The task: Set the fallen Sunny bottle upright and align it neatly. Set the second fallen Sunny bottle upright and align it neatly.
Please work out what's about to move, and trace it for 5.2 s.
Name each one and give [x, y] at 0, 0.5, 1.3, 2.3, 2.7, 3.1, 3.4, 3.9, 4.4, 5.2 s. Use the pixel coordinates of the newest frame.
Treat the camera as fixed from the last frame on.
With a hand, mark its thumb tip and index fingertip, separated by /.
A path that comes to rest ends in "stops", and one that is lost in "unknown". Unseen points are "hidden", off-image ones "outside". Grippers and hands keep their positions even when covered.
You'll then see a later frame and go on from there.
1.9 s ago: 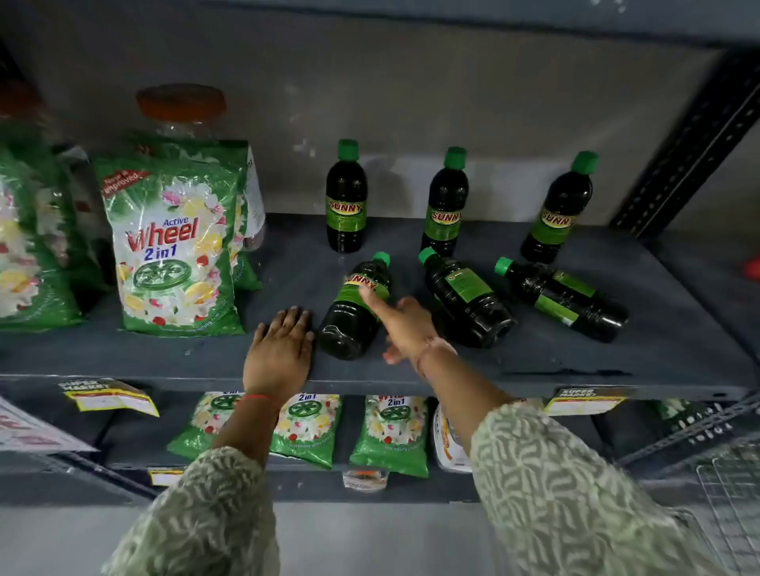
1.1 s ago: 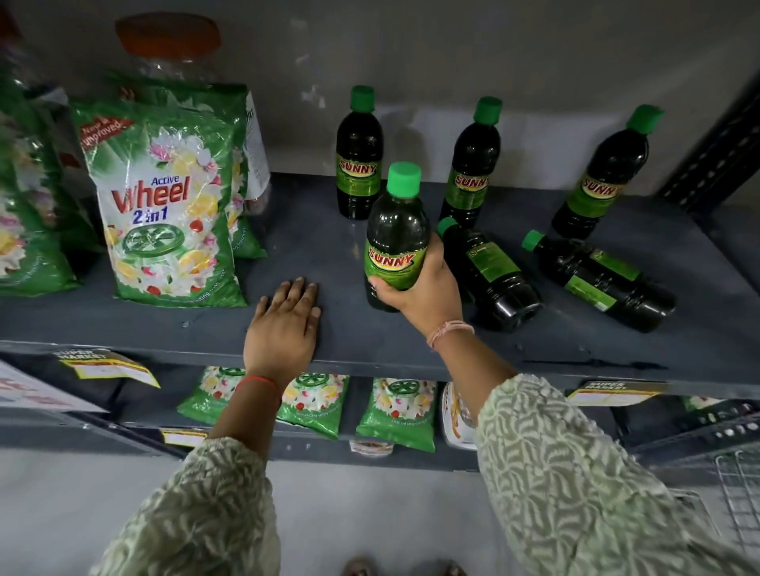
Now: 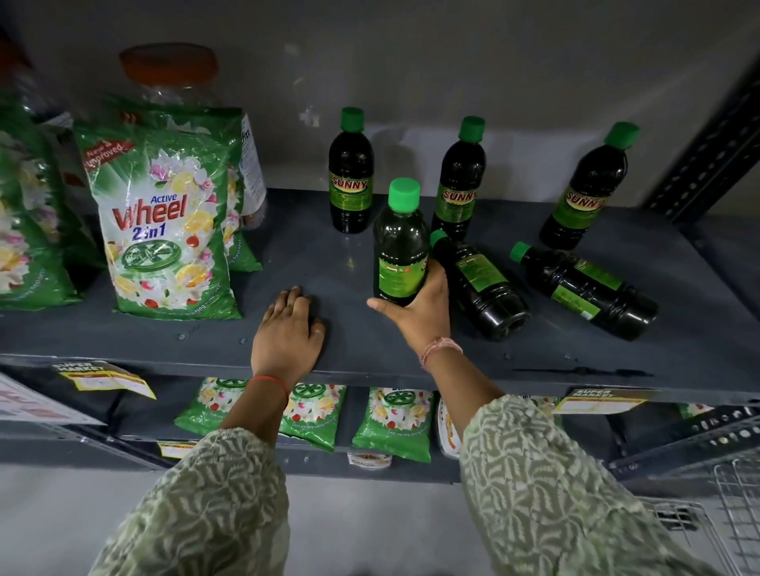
dark Sunny bottle with green cap: [401, 247] [392, 243] [387, 244] [392, 244] [390, 245] [393, 253] [397, 288] [396, 294] stops
dark Sunny bottle with green cap: [480, 285] [480, 285] [480, 285] [480, 285] [480, 285] [480, 285] [480, 285] [480, 285] [480, 285] [482, 252]
left hand: [314, 319]/[307, 300] [315, 318]/[306, 299] [316, 318]/[305, 297] [316, 318]/[307, 301] [316, 317]/[307, 300] [326, 312]/[317, 283] [327, 313]/[317, 283] [327, 312]/[318, 283] [327, 314]/[318, 284] [337, 314]/[326, 285]
right hand: [368, 303]/[415, 263] [352, 296]/[415, 259] [374, 282]/[421, 255] [379, 302]/[407, 254] [377, 301]/[399, 268] [382, 311]/[408, 276] [387, 351]/[415, 313] [387, 360]/[412, 319] [449, 317]/[487, 280] [445, 297]/[503, 264]

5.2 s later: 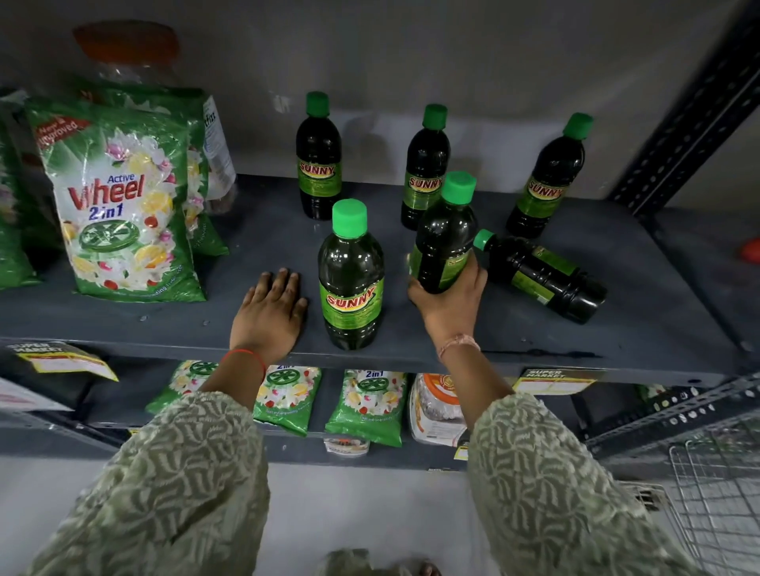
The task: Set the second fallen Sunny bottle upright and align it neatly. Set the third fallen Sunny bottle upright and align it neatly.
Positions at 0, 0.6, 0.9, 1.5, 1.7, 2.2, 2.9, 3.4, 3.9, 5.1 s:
dark Sunny bottle with green cap: [443, 238] [444, 239] [439, 244] [439, 246] [434, 253] [439, 285] stops
dark Sunny bottle with green cap: [543, 276] [543, 276] [543, 276] [543, 276] [543, 276] [543, 276] [536, 266] [525, 241] [529, 245] [512, 244]
right hand: [407, 281]/[464, 250] [405, 289]/[455, 263] [429, 298]/[453, 257] [407, 309]/[448, 265] [398, 316]/[440, 282] [400, 348]/[443, 320] [510, 278]/[569, 235] [485, 257]/[535, 255] [475, 283]/[555, 255] [485, 300]/[521, 275]

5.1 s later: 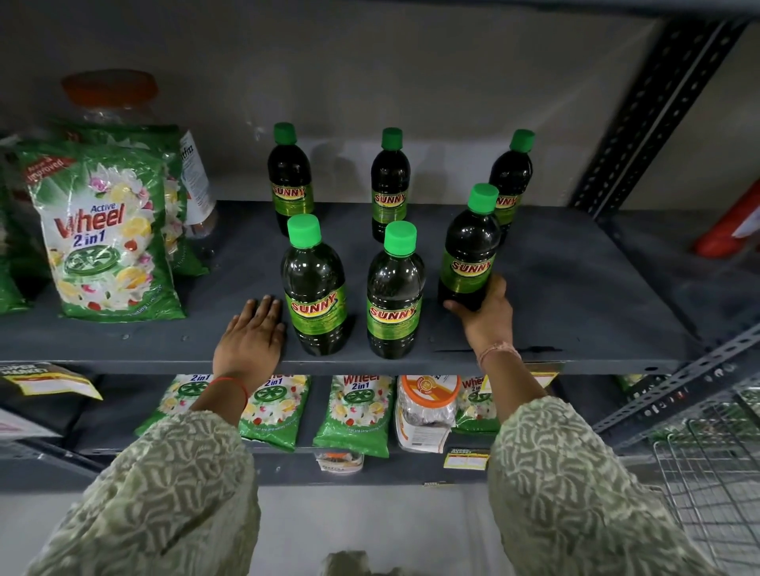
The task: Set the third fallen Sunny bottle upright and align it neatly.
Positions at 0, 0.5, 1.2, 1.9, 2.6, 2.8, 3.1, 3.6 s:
dark Sunny bottle with green cap: [313, 290] [313, 290] [313, 290] [313, 290] [313, 290] [313, 290] [282, 286] [256, 288]
dark Sunny bottle with green cap: [395, 295] [395, 295] [395, 295] [407, 289] [412, 288] [411, 286] [402, 287] [399, 289]
dark Sunny bottle with green cap: [470, 249] [480, 286] [477, 291] [551, 292] [560, 293] stops
left hand: [279, 322]/[274, 294] [280, 322]/[275, 295] [409, 381]/[363, 339] [426, 347]/[395, 319] [350, 347]/[268, 324] [343, 340]/[307, 318] [315, 336]/[276, 314] [292, 342]/[255, 314]
right hand: [448, 303]/[482, 277] [455, 341]/[495, 309] [449, 354]/[488, 311] [519, 349]/[550, 319] [406, 367]/[446, 306] [395, 351]/[423, 305] [387, 348]/[416, 309] [382, 352]/[411, 312]

